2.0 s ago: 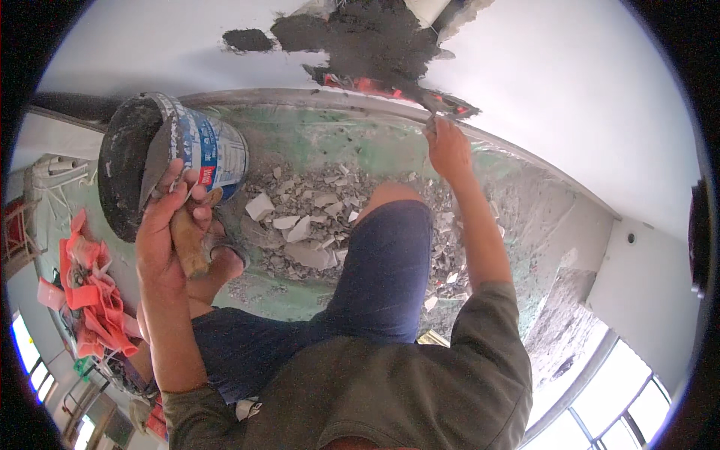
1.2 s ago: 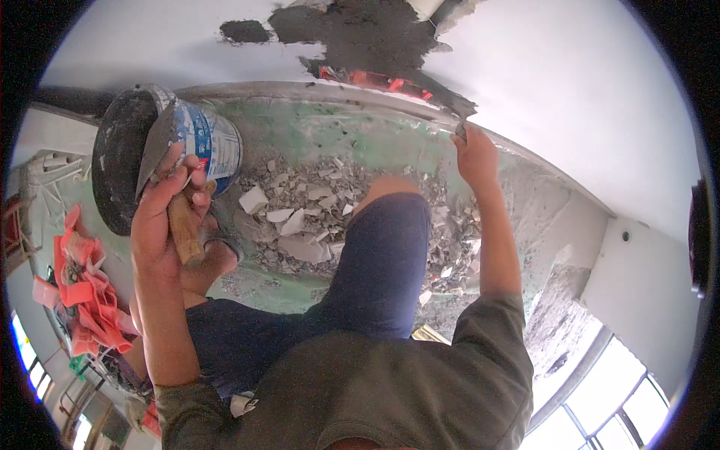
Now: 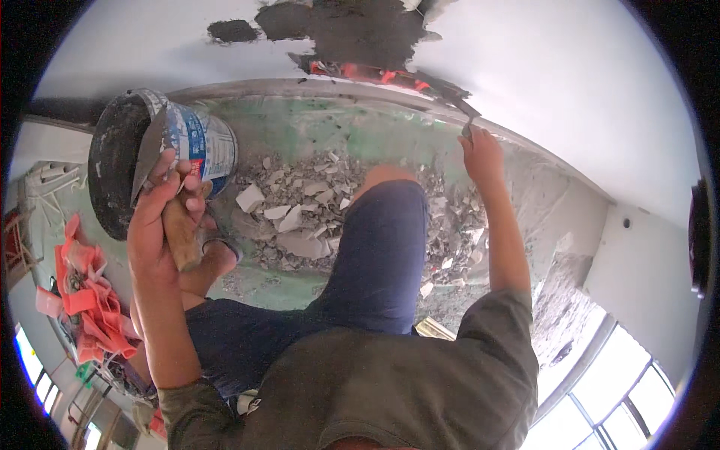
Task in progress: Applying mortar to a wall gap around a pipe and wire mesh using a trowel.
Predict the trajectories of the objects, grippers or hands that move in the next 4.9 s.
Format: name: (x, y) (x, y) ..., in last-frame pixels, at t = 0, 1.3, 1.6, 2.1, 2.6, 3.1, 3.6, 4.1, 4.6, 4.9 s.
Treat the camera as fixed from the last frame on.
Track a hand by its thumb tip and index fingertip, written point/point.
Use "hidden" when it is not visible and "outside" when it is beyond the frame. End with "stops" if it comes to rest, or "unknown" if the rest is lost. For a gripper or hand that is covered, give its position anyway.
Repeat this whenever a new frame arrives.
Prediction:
wide rectangular trowel with wooden handle: (158, 180) (352, 121) (360, 120) (331, 142) (275, 173) (275, 176) (271, 180) (266, 183) stops
narrow brick trowel with wooden handle: (469, 117) (396, 104) (391, 107) (410, 152) (375, 146) (372, 146) (385, 144) (385, 143) (355, 144) (342, 142)
left hand: (171, 178)/(174, 152) (370, 145)/(372, 137) (385, 138)/(385, 133) (346, 167)/(340, 167) (298, 193)/(298, 186) (299, 198)/(300, 190) (293, 201)/(293, 196) (290, 201)/(292, 195) stops
right hand: (461, 137)/(470, 130) (400, 142)/(405, 125) (399, 145)/(404, 129) (420, 184)/(424, 184) (383, 161)/(379, 171) (381, 166)/(376, 173) (402, 161)/(400, 171) (409, 158)/(413, 168) (375, 160)/(380, 171) (352, 159)/(349, 166)

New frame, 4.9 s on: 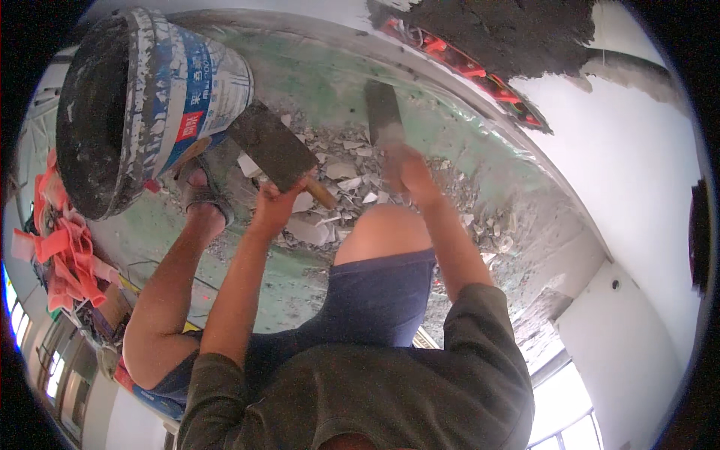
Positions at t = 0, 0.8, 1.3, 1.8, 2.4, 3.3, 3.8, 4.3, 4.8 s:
wide rectangular trowel with wooden handle: (278, 152) (275, 155) (273, 156) (272, 157) (268, 156) (250, 164) (252, 166) (257, 166) (258, 166)
narrow brick trowel with wooden handle: (386, 121) (404, 126) (412, 115) (392, 103) (381, 112) (349, 82) (350, 74) (380, 95) (384, 90)
left hand: (302, 183)/(304, 174) (304, 185)/(303, 177) (301, 184)/(303, 175) (299, 184)/(303, 175) (295, 184)/(296, 176) (280, 190)/(283, 177) (282, 190)/(284, 180) (288, 191)/(290, 181) (288, 192)/(290, 180)
right hand: (392, 146)/(385, 152) (412, 151)/(405, 156) (420, 133)/(410, 141) (383, 117)/(378, 121) (378, 139)/(373, 145) (340, 108)/(334, 115) (332, 98)/(327, 105) (369, 122)/(361, 123) (371, 115)/(361, 115)

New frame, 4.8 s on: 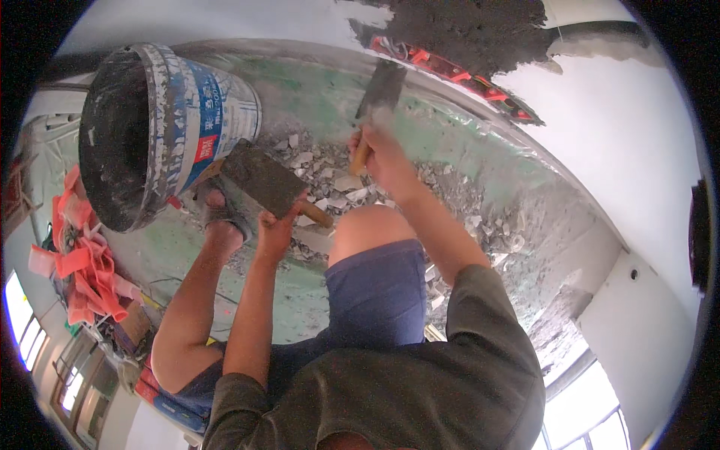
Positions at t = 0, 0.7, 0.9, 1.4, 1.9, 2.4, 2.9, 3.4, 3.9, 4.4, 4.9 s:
blue and white mortar bucket: (163, 133) (163, 133) (163, 133) (163, 133) (163, 133) (163, 133) (163, 133) (163, 133) (163, 133) (155, 122) (185, 138)
wide rectangular trowel with wooden handle: (270, 183) (199, 235) (107, 250) (91, 208) (82, 194) (86, 199) (75, 197) (82, 214) (78, 208) (71, 146) (79, 141)
narrow brick trowel with wooden handle: (379, 103) (333, 83) (146, 121) (110, 177) (109, 168) (112, 174) (90, 202) (96, 204) (94, 175) (115, 172) (172, 195)
left hand: (299, 206)/(301, 195) (234, 271)/(241, 250) (124, 264)/(131, 235) (94, 214)/(106, 197) (85, 202)/(91, 193) (89, 200)/(90, 207) (77, 196)/(81, 199) (83, 214)/(87, 224) (84, 230)/(90, 224) (90, 154)/(89, 158) (103, 165)/(100, 170)
right hand: (369, 128)/(361, 129) (389, 147)/(378, 138) (239, 182)/(244, 160) (157, 207)/(153, 193) (151, 219)/(148, 205) (150, 232)/(149, 212) (126, 272)/(126, 236) (122, 260)/(131, 236) (121, 228)/(130, 204) (146, 230)/(152, 192) (205, 258)/(225, 235)

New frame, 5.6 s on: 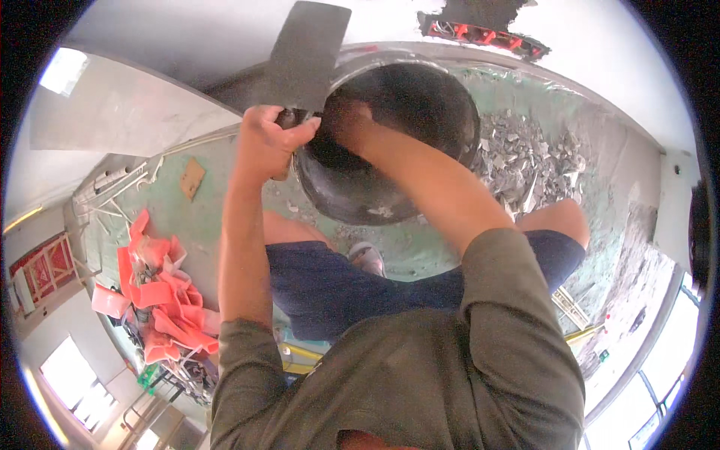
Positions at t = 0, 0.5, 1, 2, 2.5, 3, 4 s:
wide rectangular trowel with wooden handle: (304, 73) (280, 69) (284, 75) (286, 84) (309, 87) (292, 83) (278, 85)
left hand: (316, 120)/(292, 127) (306, 106)/(295, 96) (314, 112)/(289, 124) (323, 112)/(304, 120) (341, 125)/(326, 117) (330, 117)/(319, 96) (319, 118)/(308, 107)
right hand: (328, 123)/(332, 117) (365, 97)/(365, 92) (368, 96)/(371, 94) (412, 125)/(413, 120) (403, 137)/(397, 130) (351, 138)/(349, 140) (356, 159)/(357, 159)

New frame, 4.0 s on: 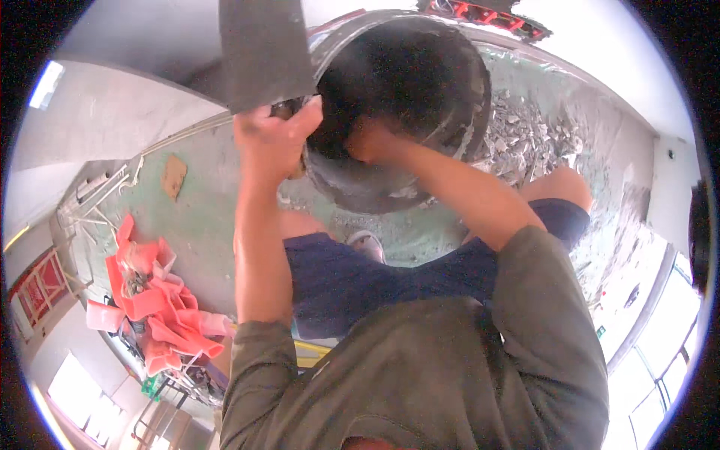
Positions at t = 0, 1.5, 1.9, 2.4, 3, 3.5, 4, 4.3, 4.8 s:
blue and white mortar bucket: (396, 110) (378, 105) (378, 105) (385, 106) (394, 116) (387, 105) (395, 107) (401, 114) (390, 98)
wide rectangular trowel with wooden handle: (268, 67) (232, 62) (235, 61) (252, 66) (265, 59) (254, 58) (270, 59) (285, 57) (262, 56)
left hand: (319, 103)/(304, 92) (290, 98)/(277, 73) (288, 93)/(274, 66) (299, 101)/(289, 87) (314, 92)/(302, 70) (309, 88)/(291, 65) (319, 83)/(299, 78) (323, 94)/(302, 85) (314, 77)/(291, 85)
right hand: (351, 145)/(352, 144) (304, 113)/(310, 116) (375, 114)/(375, 116) (303, 102)/(304, 92) (365, 82)/(364, 78) (372, 115)/(373, 109) (377, 108)/(377, 106) (388, 72)/(388, 66) (374, 93)/(374, 92)

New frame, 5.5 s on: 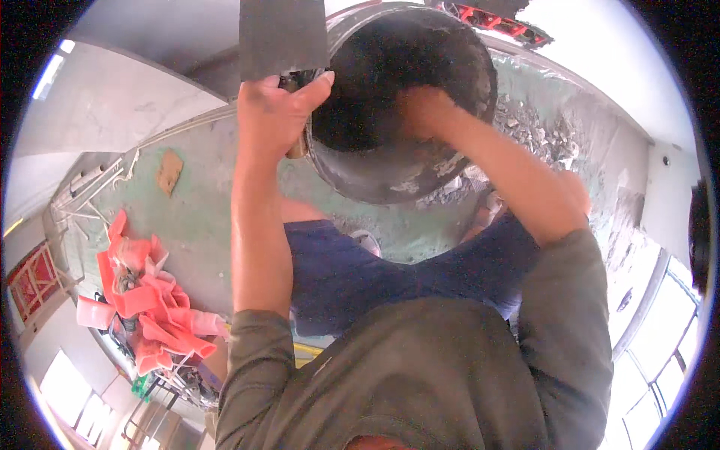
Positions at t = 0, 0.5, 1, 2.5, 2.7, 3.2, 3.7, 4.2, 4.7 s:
wide rectangular trowel with wooden handle: (282, 49) (289, 50) (283, 49) (303, 56) (308, 57) (309, 51) (285, 54) (274, 57) (291, 56)
left hand: (335, 76)/(311, 75) (333, 81)/(310, 70) (329, 85)/(312, 74) (338, 85)/(321, 78) (344, 93)/(328, 82) (349, 81)/(330, 80) (326, 84)/(311, 88) (317, 81)/(303, 78) (334, 89)/(316, 86)
right hand: (406, 112)/(406, 108) (375, 122)/(376, 121) (351, 109)/(352, 107) (394, 136)/(394, 130) (418, 121)/(417, 115) (417, 138)/(417, 132) (384, 72)/(380, 68) (368, 120)/(367, 114) (414, 109)/(412, 106)

